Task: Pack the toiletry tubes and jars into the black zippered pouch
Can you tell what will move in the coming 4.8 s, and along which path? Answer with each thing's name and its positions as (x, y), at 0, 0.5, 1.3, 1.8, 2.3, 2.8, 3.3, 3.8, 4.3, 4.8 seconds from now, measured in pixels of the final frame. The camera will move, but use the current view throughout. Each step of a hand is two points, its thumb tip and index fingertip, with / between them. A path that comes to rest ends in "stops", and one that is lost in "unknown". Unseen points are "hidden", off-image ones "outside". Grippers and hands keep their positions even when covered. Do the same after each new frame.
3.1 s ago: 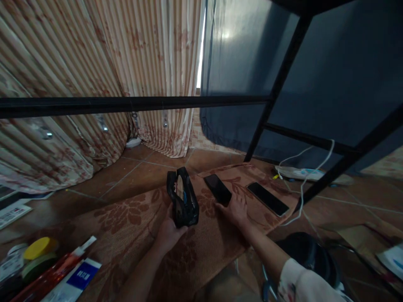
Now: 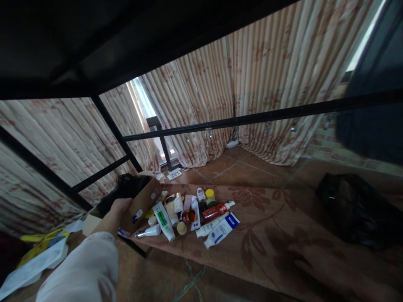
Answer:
black mesh zippered pouch: hidden hidden (127, 191) (140, 186) (159, 179) (286, 227) (287, 243) (294, 244) (283, 240) (282, 239)

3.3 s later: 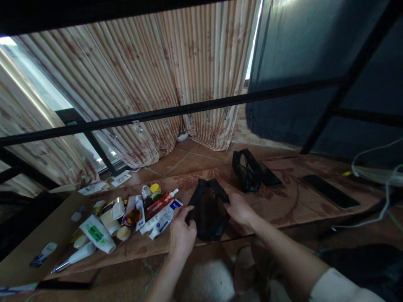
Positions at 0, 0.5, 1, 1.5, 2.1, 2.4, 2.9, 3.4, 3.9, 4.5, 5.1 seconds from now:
black mesh zippered pouch: (208, 210) (211, 209) (203, 209) (204, 208) (204, 207) (204, 207) (213, 208) (206, 188) (209, 183) (204, 186) (199, 188)
left hand: (190, 221)/(195, 207) (198, 219)/(196, 207) (203, 216)/(200, 207) (190, 219)/(191, 209) (200, 221)/(196, 210) (202, 234)/(202, 226) (204, 232)/(207, 231) (199, 195)/(202, 199) (209, 186)/(208, 178) (193, 186)/(195, 176) (190, 186)/(191, 176)
right hand: (227, 206)/(218, 193) (225, 201)/(223, 183) (215, 212)/(207, 204) (205, 238)/(210, 225) (209, 236)/(212, 231) (209, 236)/(214, 234) (221, 241)/(222, 239) (215, 186)/(213, 181) (226, 179)/(225, 173) (206, 179)/(208, 172) (205, 179)/(207, 176)

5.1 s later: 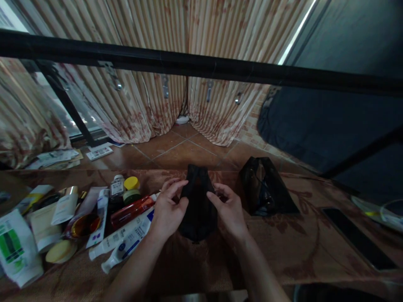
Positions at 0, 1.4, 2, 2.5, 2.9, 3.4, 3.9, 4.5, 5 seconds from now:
red pump bottle: (130, 213) (130, 213) (130, 213) (126, 215) (125, 216) (128, 216) (147, 195) (165, 206) (167, 200)
left hand: (184, 197)/(189, 182) (183, 188)/(186, 181) (187, 189)/(188, 183) (162, 196)/(162, 191) (153, 203)/(154, 196) (155, 205)/(157, 199) (144, 183)/(145, 182) (151, 190)/(158, 188) (159, 186)/(167, 185)
right hand: (209, 193)/(211, 186) (219, 201)/(215, 188) (215, 201)/(205, 195) (210, 200)/(205, 197) stops

